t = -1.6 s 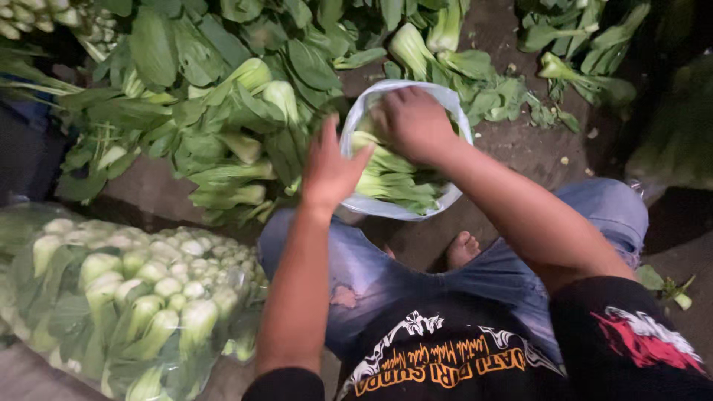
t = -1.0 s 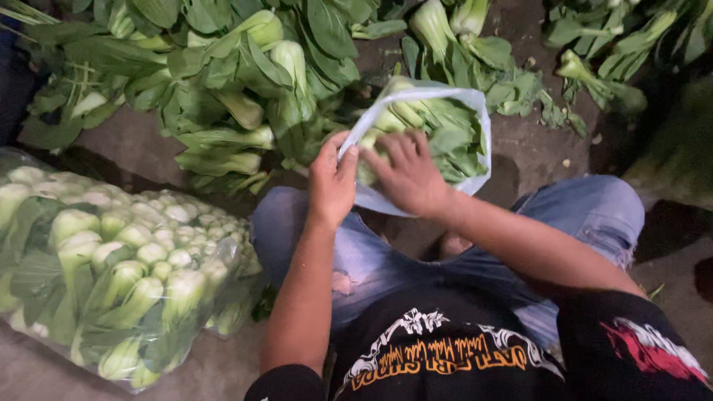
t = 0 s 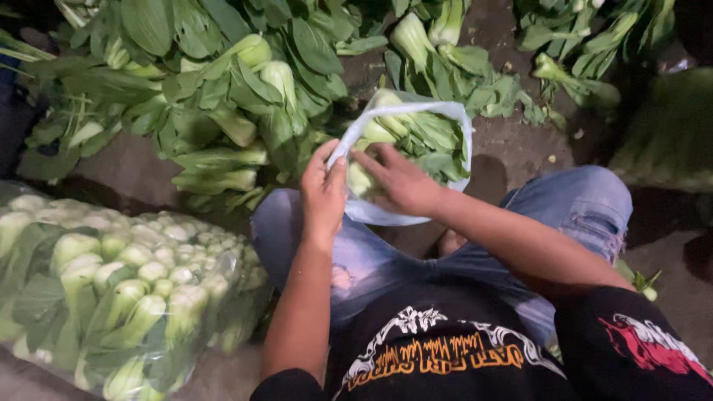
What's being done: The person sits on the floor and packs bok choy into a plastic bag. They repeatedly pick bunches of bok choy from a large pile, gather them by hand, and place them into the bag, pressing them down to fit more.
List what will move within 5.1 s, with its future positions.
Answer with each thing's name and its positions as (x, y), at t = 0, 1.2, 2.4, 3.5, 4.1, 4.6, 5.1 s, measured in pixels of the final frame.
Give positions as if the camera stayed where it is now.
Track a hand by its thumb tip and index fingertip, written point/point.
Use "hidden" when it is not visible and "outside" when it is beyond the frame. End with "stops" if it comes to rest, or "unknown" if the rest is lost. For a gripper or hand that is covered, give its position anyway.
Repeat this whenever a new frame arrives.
clear plastic bag of bok choy: (405, 156) (399, 147) (409, 137) (403, 150) (412, 130) stops
bunch of bok choy: (407, 150) (388, 160) (407, 142) (407, 142) hidden hidden hidden
bunch of bok choy: hidden hidden hidden hidden hidden (566, 25) (485, 80)
left hand: (342, 160)/(341, 145) (374, 73)/(370, 76) (347, 173)/(304, 169) (398, 84)/(393, 77) (395, 85)/(386, 44) (520, 43)/(506, 22) (497, 79)/(471, 52)
right hand: (373, 200)/(356, 156) (385, 119)/(379, 93) (414, 96)/(426, 75) (421, 216)/(423, 210) outside (552, 29)/(561, 18) (538, 50)/(536, 42)

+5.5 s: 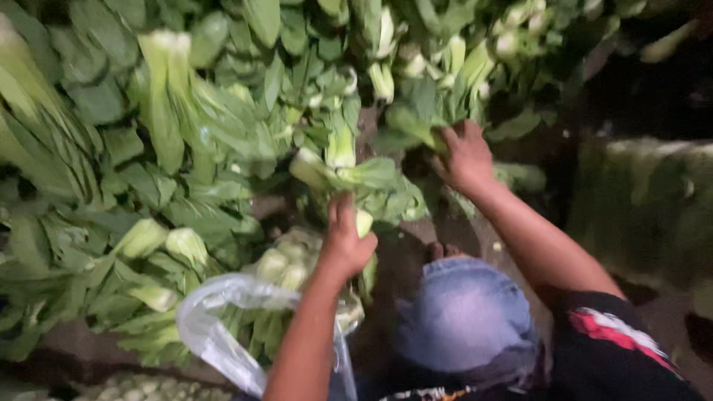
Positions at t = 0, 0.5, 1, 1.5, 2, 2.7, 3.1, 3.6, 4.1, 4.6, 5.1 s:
bunch of bok choy: (362, 223) (341, 238) (349, 204) (349, 213) (317, 219) (298, 213) (316, 258) (305, 237) (305, 230) (282, 276) (283, 276)
left hand: (371, 232)/(350, 192) (327, 244)/(340, 174) (354, 195)/(346, 164) (340, 220)/(340, 155) (305, 224)/(296, 166) (292, 209)/(272, 162) (264, 217)/(288, 184) (274, 283)/(271, 178) (270, 244)/(287, 201) (260, 270)/(258, 208) (276, 276)/(256, 210)
right hand: (438, 162)/(440, 131) (395, 242)/(364, 205) (417, 201)/(419, 148) (353, 206)/(331, 156) outside (293, 228)/(271, 172) (395, 59)/(381, 26) (332, 223)/(318, 162) (302, 207)/(299, 167) (406, 106)/(444, 80) (406, 107)/(390, 98)

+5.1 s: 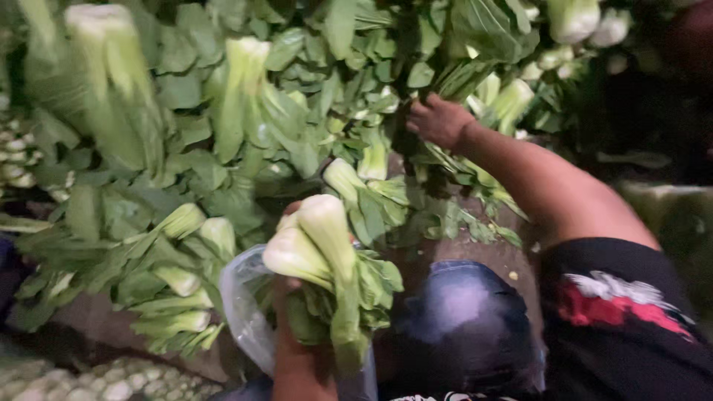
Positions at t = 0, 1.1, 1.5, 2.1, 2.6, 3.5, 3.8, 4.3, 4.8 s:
clear plastic bag of bok choy: (273, 314) (273, 314) (273, 314) (273, 314) (273, 314) (273, 314) (273, 314) (300, 303) (299, 302)
bunch of bok choy: (325, 265) (315, 215) (308, 219) (288, 233) (298, 325) (322, 395) (185, 370) (259, 241) (286, 326)
left hand: (324, 261)/(306, 203) (330, 238)/(263, 198) (324, 253)/(254, 205) (286, 271)/(237, 226) (288, 389)/(238, 318) outside/(276, 378) (214, 400)/(123, 387) (285, 321)/(218, 331) (262, 376)/(266, 371)
right hand: (438, 134)/(423, 125) (348, 211)/(345, 144) (329, 217)/(338, 130) (295, 206)/(280, 132) (328, 296)/(276, 222) outside/(302, 306) outside/(179, 316) (281, 307)/(245, 220) (328, 341)/(265, 274)

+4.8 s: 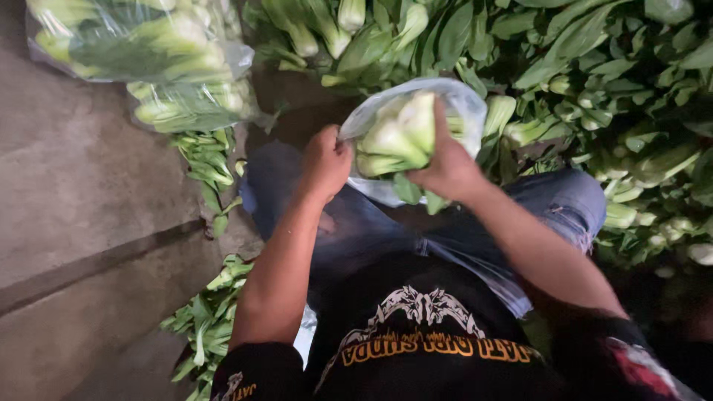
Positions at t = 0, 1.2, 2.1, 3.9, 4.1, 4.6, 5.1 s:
clear plastic bag of bok choy: (414, 139) (409, 155) (401, 158) (367, 162) (359, 156) (374, 155) (423, 149)
bunch of bok choy: (403, 139) (400, 156) (391, 168) hidden hidden hidden hidden
bunch of bok choy: hidden hidden hidden (665, 183) (650, 167) (660, 172) (527, 176)
left hand: (345, 140)/(344, 141) (349, 134)/(351, 131) (346, 142)/(350, 140) (357, 155)/(352, 142) (347, 147)/(337, 142) (359, 138)/(365, 126) (514, 191)/(524, 144)
right hand: (409, 179)/(445, 99) (379, 176)/(378, 121) (375, 200)/(391, 140) (621, 162)/(637, 169) (619, 151)/(637, 167) (617, 200)/(653, 177) outside

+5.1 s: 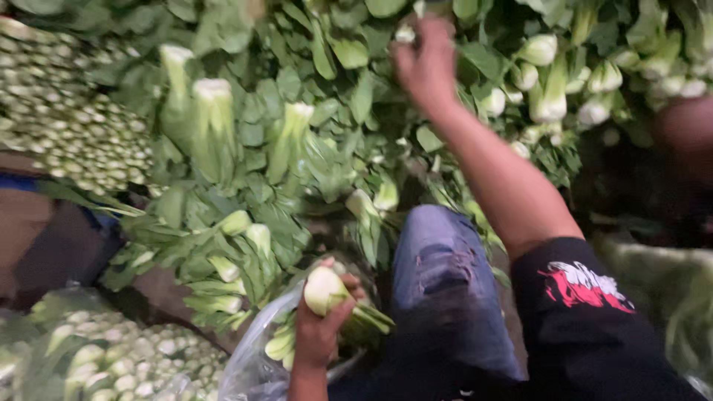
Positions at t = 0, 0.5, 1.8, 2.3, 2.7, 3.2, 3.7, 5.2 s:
bunch of bok choy: (334, 295) (333, 312) (321, 295) (311, 320) (311, 328) (311, 270) (320, 316) (316, 329)
left hand: (352, 299)/(332, 262) (335, 309)/(323, 278) (322, 312)/(298, 263) (287, 334)/(309, 284) (302, 329)/(309, 294) (305, 283)/(292, 253) (301, 328)/(307, 282) (312, 324)/(315, 288)
right hand: (382, 51)/(390, 42) outside (333, 293)/(324, 229) outside (378, 5)/(377, 3) (368, 234)/(357, 182) (391, 115)/(386, 109) (356, 301)/(340, 269)

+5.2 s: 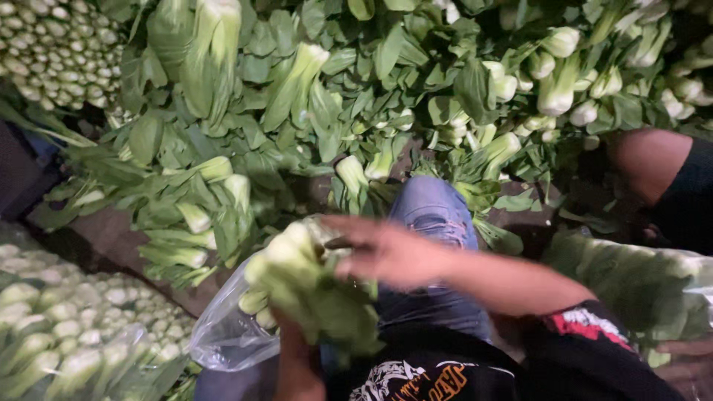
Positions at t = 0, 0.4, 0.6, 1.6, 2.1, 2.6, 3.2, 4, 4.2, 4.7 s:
clear plastic bag of bok choy: (251, 312) (251, 312) (251, 312) (251, 312) (251, 312) (251, 312) (251, 312) (251, 312) (251, 312) (279, 284)
bunch of bok choy: (310, 284) (335, 298) (333, 291) (338, 273) (327, 276) (318, 277) (295, 286) (269, 271) (252, 213) (304, 274)
left hand: (302, 280)/(304, 246) (326, 287)/(334, 250) (324, 283)/(332, 245) (313, 303)/(306, 247) (323, 314)/(282, 251) (320, 313)/(271, 248) (297, 332)/(253, 258) (251, 308)/(226, 246) (129, 296)/(173, 215) (238, 256)/(237, 258)
right hand: (354, 260)/(338, 227) (442, 57)/(463, 64) (451, 95)/(472, 80) (364, 285)/(358, 231) (354, 285)/(348, 227) (353, 292)/(338, 215) (321, 301)/(314, 210) (283, 336)/(299, 208) (263, 274)/(258, 190) (340, 285)/(291, 221)

